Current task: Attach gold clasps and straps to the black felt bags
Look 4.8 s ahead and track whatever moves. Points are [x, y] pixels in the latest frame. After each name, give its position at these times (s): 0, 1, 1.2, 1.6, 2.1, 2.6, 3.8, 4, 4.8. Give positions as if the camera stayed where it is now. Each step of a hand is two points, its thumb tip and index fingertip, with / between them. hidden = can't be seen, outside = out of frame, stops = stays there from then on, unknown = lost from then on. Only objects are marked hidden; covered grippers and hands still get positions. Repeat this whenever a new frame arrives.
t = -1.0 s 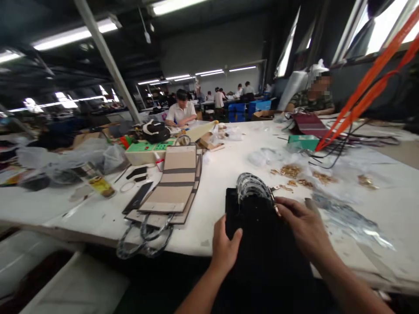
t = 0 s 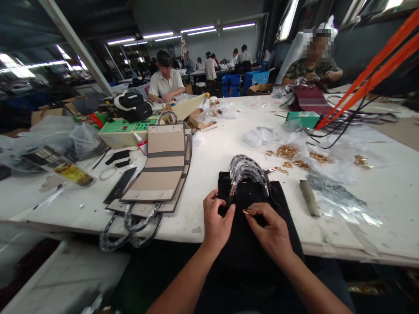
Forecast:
small gold clasp: [245, 211] [232, 209] [234, 213] [234, 212] [234, 214] [236, 214] [235, 211] [235, 209] [239, 208]
left hand: [230, 205]/[226, 207] [216, 204]/[219, 200] [217, 205]/[222, 203] [225, 212]/[225, 207] [226, 210]/[228, 208] [229, 215]/[235, 206] [230, 221]/[233, 213] [233, 219]/[232, 214] [224, 214]/[219, 199]
right hand: [249, 214]/[249, 216] [234, 213]/[236, 219] [233, 217]/[238, 224] [233, 217]/[238, 223] [233, 217]/[237, 223] [236, 217]/[241, 230] [237, 210]/[241, 222] stops

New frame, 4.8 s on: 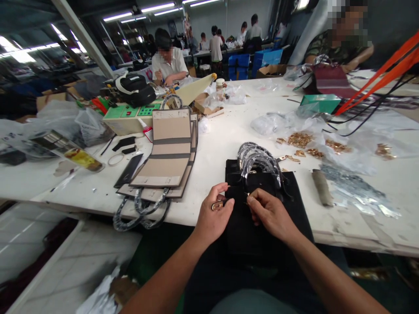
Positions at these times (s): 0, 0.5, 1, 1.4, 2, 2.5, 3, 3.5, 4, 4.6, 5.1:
black felt bag panel with beige lining and wrapped handles: [266, 216] [267, 217] [269, 217] [266, 219] [265, 217] [265, 218] [265, 223] [259, 221] [259, 206] stops
small gold clasp: [248, 194] [246, 200] [246, 200] [245, 200] [243, 199] [242, 199] [243, 202] [237, 204] [229, 159] [227, 165] [228, 166]
left hand: [232, 200]/[228, 186] [227, 192]/[228, 183] [236, 199]/[236, 200] [234, 197]/[235, 198] [235, 199]/[239, 201] [233, 195]/[233, 198] [236, 200]/[233, 197] [232, 198]/[228, 195] [226, 151]/[219, 155] [226, 156]/[222, 159] [224, 156]/[216, 148]
right hand: [247, 197]/[252, 208] [245, 205]/[250, 214] [246, 205]/[250, 213] [243, 204]/[248, 212] [241, 201]/[247, 209] [244, 205]/[246, 206] [294, 213]/[303, 202] [294, 210]/[298, 199] [283, 161]/[283, 159] [293, 170]/[288, 171] [284, 168]/[283, 168]

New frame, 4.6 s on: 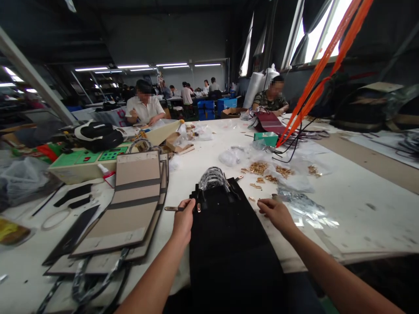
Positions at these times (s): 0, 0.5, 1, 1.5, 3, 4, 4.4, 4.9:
black felt bag panel with beige lining and wrapped handles: [230, 253] [231, 253] [231, 258] [231, 261] [236, 276] [235, 256] [227, 239] [227, 236]
small gold strap loop: hidden [251, 201] [230, 215] [221, 208] [254, 205] [240, 202] [236, 201] [239, 207]
left hand: [196, 199]/[194, 202] [194, 201]/[185, 193] [231, 199]/[237, 198] [250, 195]/[247, 185] [241, 206]/[235, 207] [236, 199]/[231, 197] [209, 207]/[206, 191] [205, 206]/[200, 199]
right hand: [259, 202]/[256, 203] [252, 200]/[252, 200] [232, 217]/[231, 218] [226, 211]/[223, 209] [254, 210]/[254, 208] [264, 206]/[262, 204] [293, 178]/[290, 175] [290, 177]/[289, 178]

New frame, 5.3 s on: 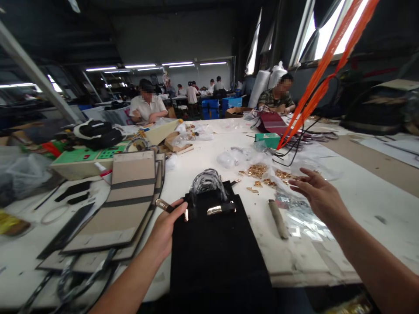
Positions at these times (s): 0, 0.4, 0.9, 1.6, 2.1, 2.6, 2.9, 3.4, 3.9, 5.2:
black felt bag panel with beige lining and wrapped handles: [216, 253] [212, 287] [200, 282] [199, 277] [200, 274] [201, 271] [201, 272] [202, 272] [205, 272] [82, 285]
small gold clasp: [187, 215] [186, 221] [188, 215] [190, 217] [192, 217] [191, 216] [191, 218] [192, 217] [194, 219] hidden
small gold pronged clasp: [291, 181] [205, 256] [217, 209] [212, 213] [214, 214] [214, 212] [213, 214] [212, 216] [212, 216] hidden
left hand: [189, 205]/[186, 200] [183, 214]/[196, 215] [184, 211]/[199, 211] [187, 214]/[201, 214] [188, 215]/[200, 216] [188, 215]/[199, 215] [189, 216]/[199, 216] [190, 216]/[201, 216] [190, 216]/[201, 217] outside/[41, 221]
right hand: [295, 181]/[298, 170] [208, 264]/[204, 259] [219, 213]/[216, 208] [215, 215]/[211, 212] [217, 216]/[212, 213] [215, 215]/[212, 212] [217, 219]/[210, 215] [212, 215]/[214, 215] [215, 222]/[214, 222] [220, 228]/[218, 220]

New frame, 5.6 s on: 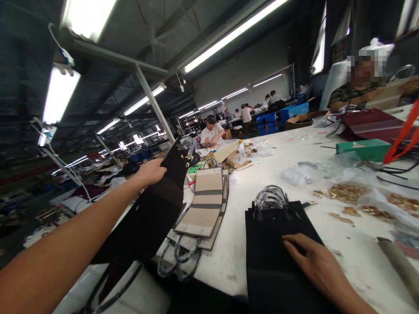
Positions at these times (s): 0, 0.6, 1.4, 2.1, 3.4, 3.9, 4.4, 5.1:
black felt bag panel with beige lining and wrapped handles: [151, 214] [204, 206] [198, 207] stops
black felt bag panel with wrapped handles: [285, 262] [285, 262] [285, 262] [285, 262] [277, 276] [274, 275] [274, 274] [279, 272]
small gold clasp: hidden hidden hidden [338, 223] [259, 216] [251, 219] stops
left hand: [166, 170]/[170, 166] [223, 208]/[219, 193] [250, 220]/[245, 212] [253, 227]/[244, 214] [241, 214]/[243, 216] [238, 213]/[244, 215] [238, 216]/[244, 218] [242, 213]/[247, 215]
right hand: [285, 242]/[282, 239] [286, 240]/[282, 240] [321, 216]/[318, 213] [343, 222]/[344, 224] [259, 220]/[264, 221] [250, 220]/[255, 223] [248, 220]/[250, 220] [270, 213]/[271, 209]

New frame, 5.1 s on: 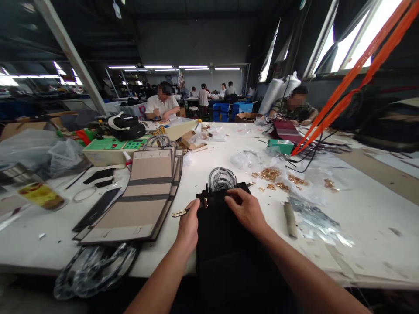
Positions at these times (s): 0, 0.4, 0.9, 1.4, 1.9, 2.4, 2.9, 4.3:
black felt bag panel with wrapped handles: [230, 249] [234, 239] [233, 241] [233, 245] [236, 243] [237, 245] [240, 252] [229, 230]
small gold strap loop: hidden [263, 187] [262, 185] [224, 205] [246, 188] [251, 192] [256, 193] [244, 196]
left hand: [199, 198]/[202, 200] [203, 191]/[193, 179] [238, 191]/[242, 192] [250, 191]/[252, 186] [235, 196]/[232, 192] [246, 195]/[236, 194] [248, 196]/[238, 194] [218, 199]/[212, 183]
right hand: [227, 196]/[226, 192] [264, 187]/[263, 190] [261, 186]/[261, 189] [229, 207]/[229, 205] [246, 187]/[246, 190] [254, 194]/[252, 192] [258, 196]/[257, 195] [306, 190]/[302, 187]

